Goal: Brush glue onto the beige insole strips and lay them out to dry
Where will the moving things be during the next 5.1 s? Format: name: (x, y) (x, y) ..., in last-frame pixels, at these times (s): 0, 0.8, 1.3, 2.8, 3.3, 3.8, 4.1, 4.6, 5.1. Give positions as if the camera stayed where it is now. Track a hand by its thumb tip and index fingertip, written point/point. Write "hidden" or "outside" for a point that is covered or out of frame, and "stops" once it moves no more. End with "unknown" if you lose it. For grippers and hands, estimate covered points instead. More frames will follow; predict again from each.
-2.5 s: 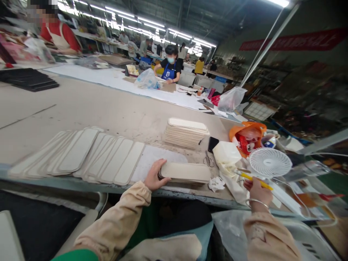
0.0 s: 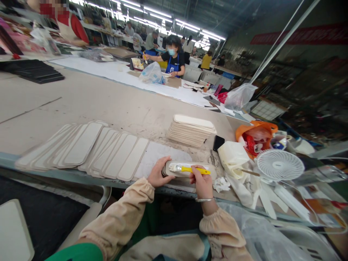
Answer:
yellow-handled glue brush: (190, 170) (220, 177) (222, 177) (222, 180) (227, 181) (223, 179) (204, 174) (212, 176) (219, 180)
right hand: (194, 167)/(193, 168) (221, 173)/(220, 176) (224, 174)/(224, 177) (225, 179)/(225, 181) (229, 178)/(229, 180) (224, 177)/(224, 176) (206, 172)/(206, 171) (215, 175)/(214, 176) (221, 178)/(221, 179)

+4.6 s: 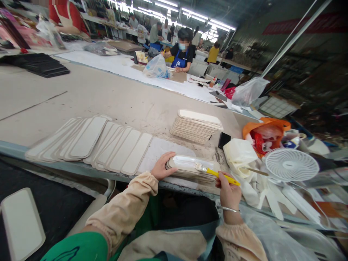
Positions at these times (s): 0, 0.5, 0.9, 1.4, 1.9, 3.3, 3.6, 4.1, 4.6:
yellow-handled glue brush: (217, 174) (224, 178) (217, 176) (212, 174) (212, 174) (212, 174) (213, 174) (217, 174) (193, 161)
right hand: (220, 173)/(219, 173) (227, 176)/(226, 177) (220, 176)/(219, 178) (217, 175)/(213, 179) (217, 176)/(212, 181) (216, 176)/(211, 179) (218, 177)/(213, 181) (220, 175)/(218, 172) (195, 159)/(193, 159)

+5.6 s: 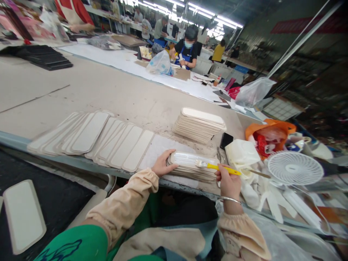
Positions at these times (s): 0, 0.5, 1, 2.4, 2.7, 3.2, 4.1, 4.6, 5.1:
yellow-handled glue brush: (218, 167) (202, 158) (223, 167) (209, 169) stops
right hand: (218, 164)/(217, 166) (204, 155)/(203, 157) (224, 164)/(223, 165) (214, 169)/(210, 175) stops

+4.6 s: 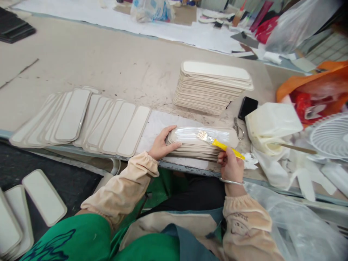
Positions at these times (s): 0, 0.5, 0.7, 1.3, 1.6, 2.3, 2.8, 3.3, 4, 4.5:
yellow-handled glue brush: (221, 146) (221, 147) (221, 146) (222, 148) (222, 149) (220, 147) (221, 147) (227, 150) (261, 151) (264, 149)
right hand: (229, 148)/(223, 154) (228, 148)/(222, 155) (229, 149)/(224, 151) (229, 151)/(226, 148) (228, 151)/(225, 149) (228, 149)/(222, 155) (230, 149)/(224, 154) (234, 152)/(229, 148) (266, 149)/(261, 148) (266, 146)/(260, 147)

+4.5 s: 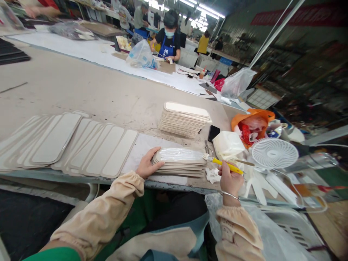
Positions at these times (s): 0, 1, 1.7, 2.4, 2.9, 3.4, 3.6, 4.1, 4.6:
yellow-handled glue brush: (223, 164) (223, 161) (207, 160) (201, 165) (206, 172) (190, 172) (185, 173) (198, 176) (237, 183)
right hand: (223, 161)/(221, 162) (222, 158)/(220, 159) (209, 158)/(208, 156) (203, 164)/(201, 162) (208, 171)/(206, 168) (192, 174)/(190, 170) (185, 178)/(185, 172) (197, 176)/(197, 171) (243, 187)/(241, 183)

